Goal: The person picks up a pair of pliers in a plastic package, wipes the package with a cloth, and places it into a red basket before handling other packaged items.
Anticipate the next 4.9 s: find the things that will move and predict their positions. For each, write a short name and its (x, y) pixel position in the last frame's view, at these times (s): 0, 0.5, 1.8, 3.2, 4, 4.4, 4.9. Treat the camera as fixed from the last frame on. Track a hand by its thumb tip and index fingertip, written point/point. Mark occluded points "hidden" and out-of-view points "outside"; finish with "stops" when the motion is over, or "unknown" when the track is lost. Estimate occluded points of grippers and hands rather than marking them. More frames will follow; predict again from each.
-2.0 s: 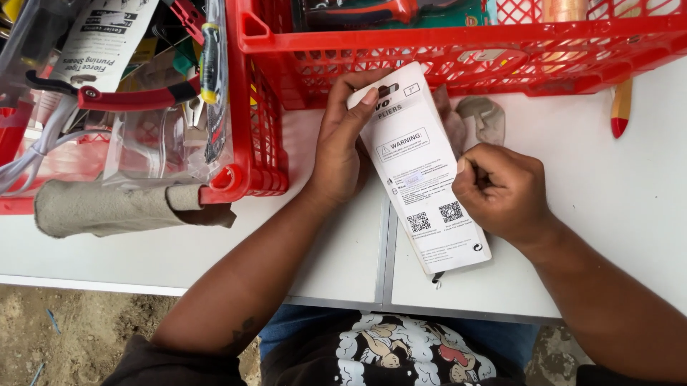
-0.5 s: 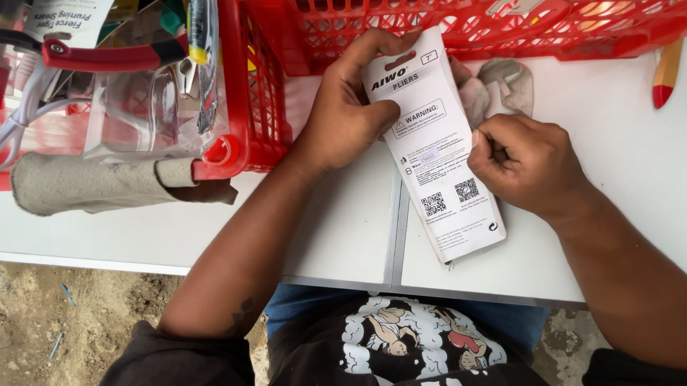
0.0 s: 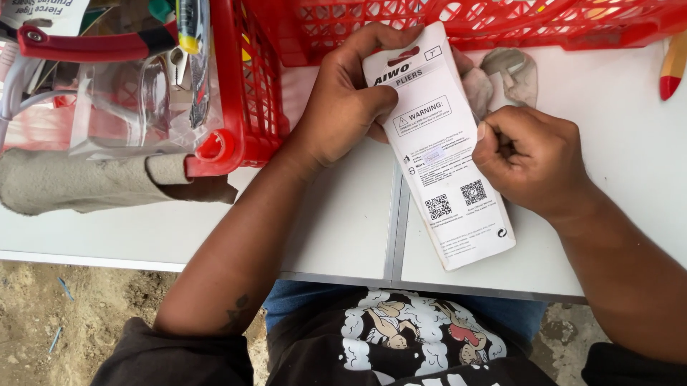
packaged green-handled pliers: (438, 147) (450, 130) (421, 127) (438, 184) (431, 185) (435, 182) (435, 190)
left hand: (387, 105)/(405, 52) (402, 96)/(410, 33) (433, 96)/(413, 53) (475, 154)/(486, 121) (424, 94)/(501, 107) (454, 139)/(476, 117) (471, 139)/(476, 146)
right hand: (485, 128)/(493, 144) (498, 111)/(504, 130) (447, 247)/(469, 181) (496, 112)/(507, 74) (502, 100)/(515, 80) (513, 97)/(524, 82) (521, 115)/(527, 96)

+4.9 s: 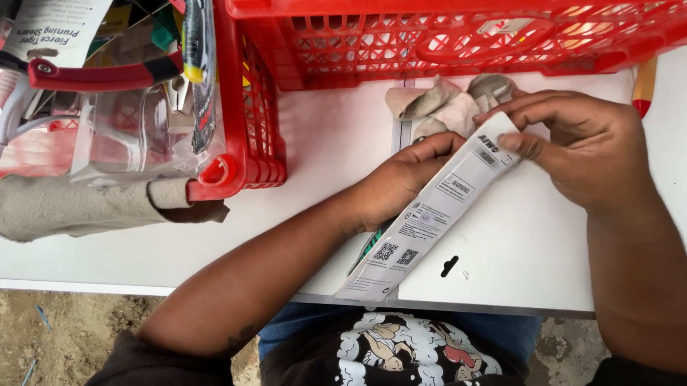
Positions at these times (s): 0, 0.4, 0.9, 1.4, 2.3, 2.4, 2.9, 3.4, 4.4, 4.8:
packaged green-handled pliers: (429, 209) (424, 218) (427, 215) (393, 243) (476, 152) (475, 153) (465, 146) (463, 146) (468, 146) (464, 152)
wooden paintbrush with red tip: (646, 79) (646, 79) (646, 79) (646, 79) (646, 79) (646, 79) (684, 58) (634, 124) (488, 183) (601, 111)
left hand: (462, 160)/(467, 167) (466, 168)/(474, 176) (465, 164)/(476, 168) (467, 148)/(483, 141) (460, 182)/(480, 131) (456, 187)/(481, 138) (445, 134)/(461, 121) (440, 131)/(462, 134) (432, 108)/(473, 145) (452, 138)/(470, 119)
right hand: (507, 138)/(512, 120) (501, 148)/(492, 136) (514, 151)/(511, 137) (471, 192)/(461, 174) (666, 51)/outside (660, 55)/outside (665, 72)/(683, 78) (670, 155)/(656, 120) (529, 178)/(489, 168) (611, 128)/(621, 93)

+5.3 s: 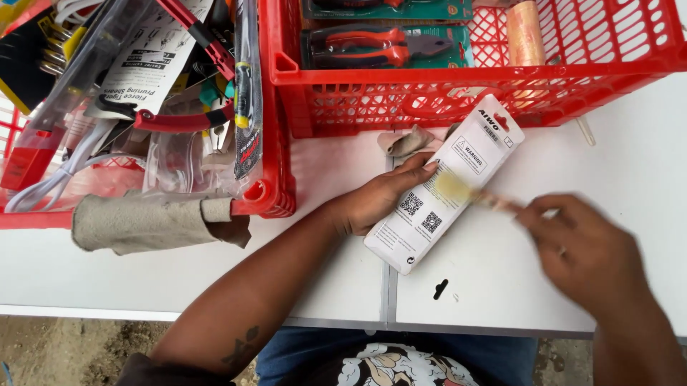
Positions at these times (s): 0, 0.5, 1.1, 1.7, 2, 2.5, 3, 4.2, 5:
packaged green-handled pliers: (444, 184) (449, 186) (448, 182) (441, 182) (444, 186) (450, 178) (435, 191) (424, 207) (430, 201)
wooden paintbrush with red tip: (502, 205) (470, 224) (432, 272) (430, 252) (550, 225) (532, 163) hidden (506, 142) (523, 157)
left hand: (433, 166)/(448, 157) (433, 166)/(449, 154) (429, 162)/(449, 166) (418, 146)/(438, 148) (440, 189)/(449, 163) (431, 158)/(457, 156) (429, 170)/(449, 195) (439, 183)/(432, 194) (438, 180)/(444, 188)
right hand: (540, 224)/(515, 213) (502, 238)/(470, 223) (462, 289)/(429, 271) (440, 275)/(427, 247) (563, 243)/(557, 217) (552, 140)/(524, 118) (495, 142)/(499, 124) (493, 165)/(505, 160) (514, 181)/(507, 158)

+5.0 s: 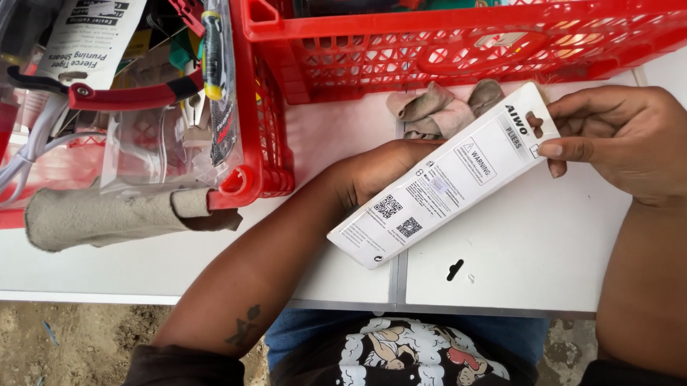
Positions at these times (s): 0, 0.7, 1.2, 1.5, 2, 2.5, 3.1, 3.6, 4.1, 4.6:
packaged green-handled pliers: (445, 177) (450, 181) (451, 184) (450, 183) (450, 161) (466, 208) (474, 168) (468, 158) (489, 169) (506, 164)
wooden paintbrush with red tip: (560, 122) (543, 96) (545, 100) (555, 105) (597, 158) stops
small black hang-hole cutout: (454, 269) (454, 269) (454, 269) (454, 269) (454, 269) (454, 269) (454, 269) (433, 293) hidden hidden
left hand: (456, 154)/(462, 163) (456, 157)/(466, 175) (455, 163)/(466, 179) (453, 160)/(465, 175) (436, 149)/(460, 151) (484, 184)/(452, 185) (467, 215)/(474, 170) (471, 204)/(477, 152) (475, 223)/(480, 163) (483, 234)/(488, 160)
right hand: (546, 152)/(540, 124) (547, 129)/(528, 110) (565, 114)/(537, 110) (572, 103)/(538, 93) (409, 291)/(438, 203) (438, 235)/(459, 248) (487, 226)/(484, 241) (435, 373)/(426, 314) (516, 259)/(545, 203) (526, 136)/(545, 96)

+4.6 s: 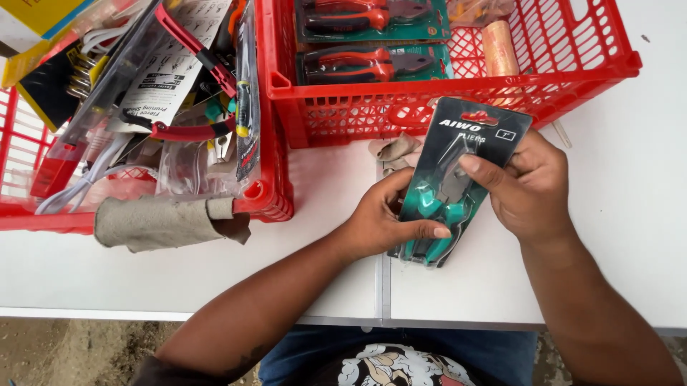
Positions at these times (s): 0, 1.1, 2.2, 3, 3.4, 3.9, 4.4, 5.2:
packaged green-handled pliers: (456, 182) (462, 168) (459, 134) (407, 133) (407, 134) (447, 140) stops
left hand: (443, 234)/(445, 181) (453, 215)/(441, 173) (427, 193)/(428, 151) (416, 185)/(396, 149) (416, 189)/(399, 148) (438, 252)/(429, 144) (427, 229)/(418, 142) (423, 214)/(419, 146)
right hand: (467, 162)/(477, 135) (451, 195)/(470, 144) (465, 154)/(465, 114) (423, 208)/(434, 138) (431, 198)/(440, 136) (458, 172)/(463, 150) (446, 182)/(458, 155) (447, 182)/(459, 153)

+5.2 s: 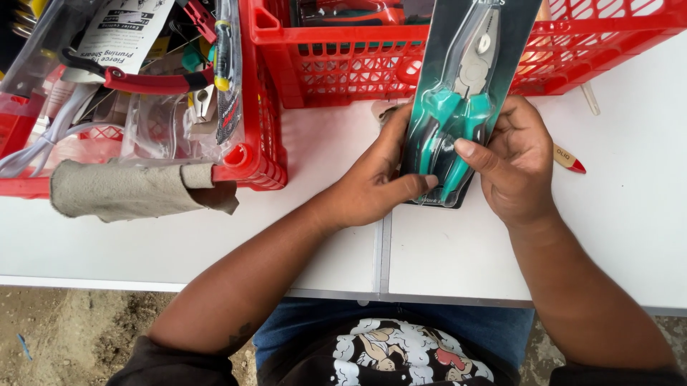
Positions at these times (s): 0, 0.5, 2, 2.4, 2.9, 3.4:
packaged green-handled pliers: (464, 96) (462, 95) outside outside outside (376, 12)
left hand: (432, 181)/(432, 102) (416, 157)/(432, 106) (433, 167)/(441, 176) (420, 178)/(441, 178) (417, 182)/(440, 178) (414, 183)/(440, 178)
right hand: (462, 145)/(478, 111) (463, 150)/(477, 114) outside outside outside (415, 23)/outside

